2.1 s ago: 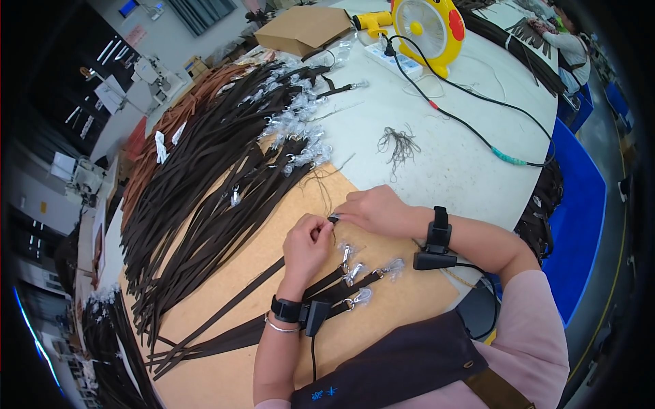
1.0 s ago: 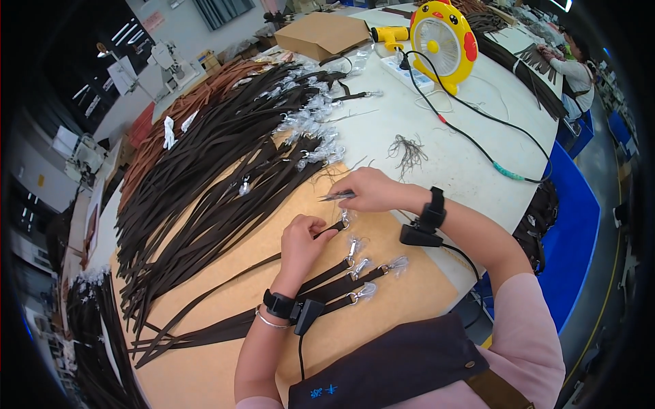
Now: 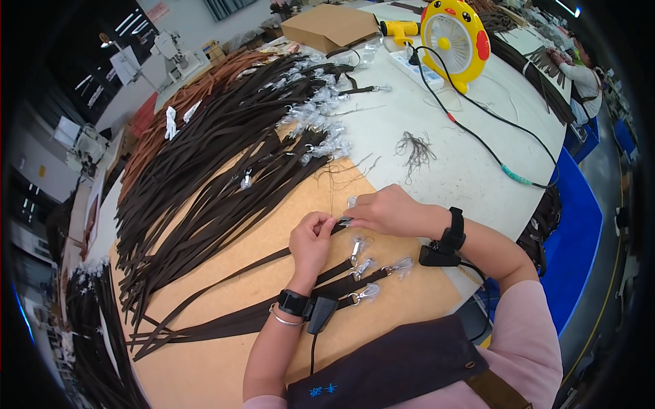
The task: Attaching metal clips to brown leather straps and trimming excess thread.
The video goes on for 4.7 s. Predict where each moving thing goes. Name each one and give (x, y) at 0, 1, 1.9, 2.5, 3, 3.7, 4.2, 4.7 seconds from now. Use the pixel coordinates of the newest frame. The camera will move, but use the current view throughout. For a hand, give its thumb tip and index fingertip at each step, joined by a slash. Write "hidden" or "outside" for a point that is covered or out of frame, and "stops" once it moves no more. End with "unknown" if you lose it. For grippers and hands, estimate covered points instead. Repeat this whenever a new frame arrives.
dark brown leather strap with metal clip: (242, 271) (247, 272) (248, 270) (249, 269) (249, 270) (241, 274) (233, 294) (233, 294)
small metal thread snips: (348, 221) (353, 221) (351, 220) (352, 219) (351, 221) (312, 180) (403, 145) (392, 140)
left hand: (333, 221)/(330, 223) (306, 217)/(301, 208) (334, 221)/(332, 219) (332, 222)/(332, 220) (333, 220)/(332, 219) (301, 241)/(306, 227) (345, 381)/(352, 368) (367, 390)/(365, 373)
right hand: (355, 228)/(356, 218) (357, 223)/(354, 220) (355, 224)/(353, 219) (357, 224)/(357, 217) (356, 227)/(354, 220) (312, 188)/(312, 197) (397, 147)/(390, 154) (388, 143)/(384, 153)

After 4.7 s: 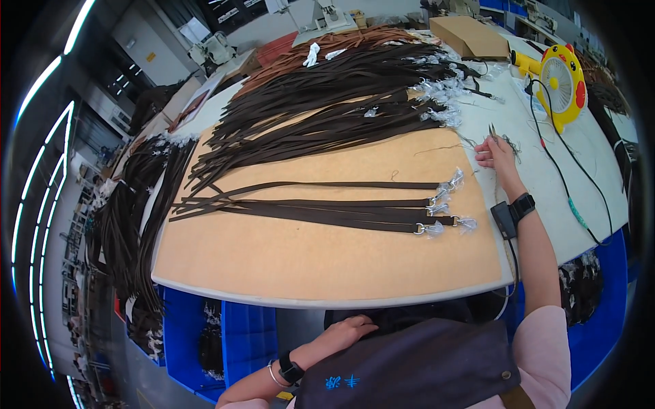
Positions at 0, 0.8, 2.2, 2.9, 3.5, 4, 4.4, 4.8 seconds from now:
dark brown leather strap with metal clip: hidden hidden hidden (347, 161) (353, 165) (343, 177) (344, 174) (347, 170)
small metal thread snips: (493, 136) (492, 132) (498, 138) (479, 123) (463, 147) (426, 161) (428, 148) (426, 163)
left hand: (369, 340)/(377, 324) (368, 350)/(370, 341) (452, 170)/(458, 158) (370, 170)/(369, 169) (352, 157)/(353, 149) (410, 172)/(410, 161) (419, 168)/(418, 163) (415, 164)/(412, 163)
right hand: (490, 136)/(484, 144) (488, 135)/(483, 143) (494, 139)/(487, 146) (475, 128)/(471, 127) (456, 151)/(459, 150) (425, 168)/(429, 165) (424, 153)/(427, 153) (430, 170)/(429, 161)

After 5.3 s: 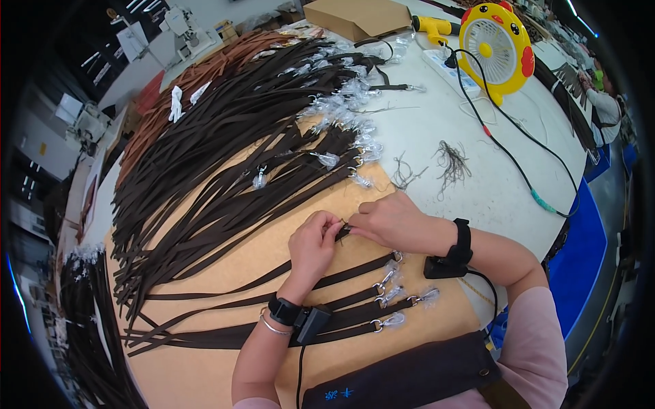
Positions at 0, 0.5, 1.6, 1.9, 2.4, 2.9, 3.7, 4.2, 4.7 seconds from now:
small metal thread snips: (351, 228) (352, 228) (349, 227) (350, 219) (349, 229) (363, 219) (355, 212) (360, 230) (351, 234)
left hand: (338, 225)/(334, 225) (339, 225)/(335, 225) (331, 222)/(332, 221) (328, 222)/(330, 221) (329, 222)/(331, 221) (329, 217)/(330, 218) (322, 238)/(318, 236) (338, 255)/(332, 247) (337, 252)/(335, 247)
right hand: (356, 235)/(364, 227) (357, 233)/(362, 226) (350, 233)/(357, 223) (354, 228)/(362, 219) (352, 234)/(358, 225) (357, 232)/(359, 217) (363, 223)/(362, 210) (364, 238)/(361, 228) (352, 252)/(350, 236)

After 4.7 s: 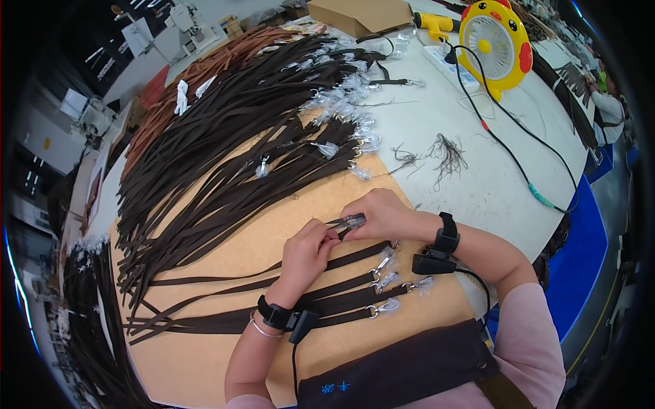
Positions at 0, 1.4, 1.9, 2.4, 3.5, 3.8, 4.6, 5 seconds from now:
small metal thread snips: (349, 222) (355, 234) (353, 234) (350, 235) (351, 236) (351, 235) (352, 236) (393, 167)
left hand: (335, 239)/(333, 234) (337, 230)/(335, 232) (339, 231)/(338, 232) (332, 232)/(333, 235) (330, 236)/(334, 237) (331, 237)/(334, 236) (332, 240)/(336, 240) (334, 199)/(340, 185)
right hand: (349, 239)/(348, 224) (362, 240)/(357, 229) (362, 240)/(359, 231) (362, 241)/(357, 230) (363, 243)/(357, 235) (363, 243)/(359, 234) (361, 243)/(356, 236) (378, 175)/(375, 166)

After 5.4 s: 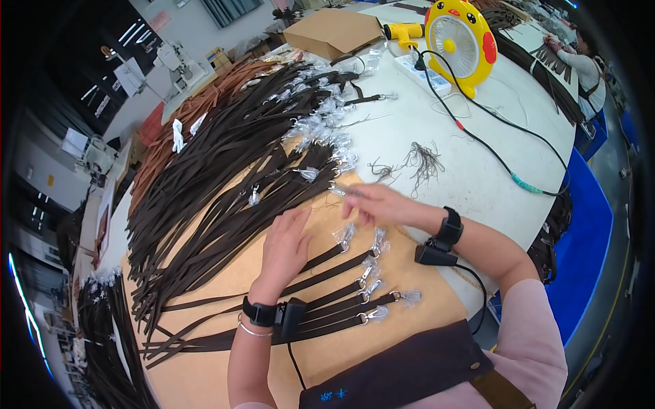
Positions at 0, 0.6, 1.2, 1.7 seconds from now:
dark brown leather strap with metal clip: hidden hidden (238, 250) (262, 278)
small metal thread snips: (350, 191) (325, 201) (339, 185) (369, 214)
left hand: (310, 239)/(316, 211) (313, 273)/(307, 269) (229, 244)/(226, 243) (203, 316)/(209, 296)
right hand: (348, 197)/(343, 204) (323, 212)/(323, 217) (343, 189)/(341, 181) (370, 222)/(370, 213)

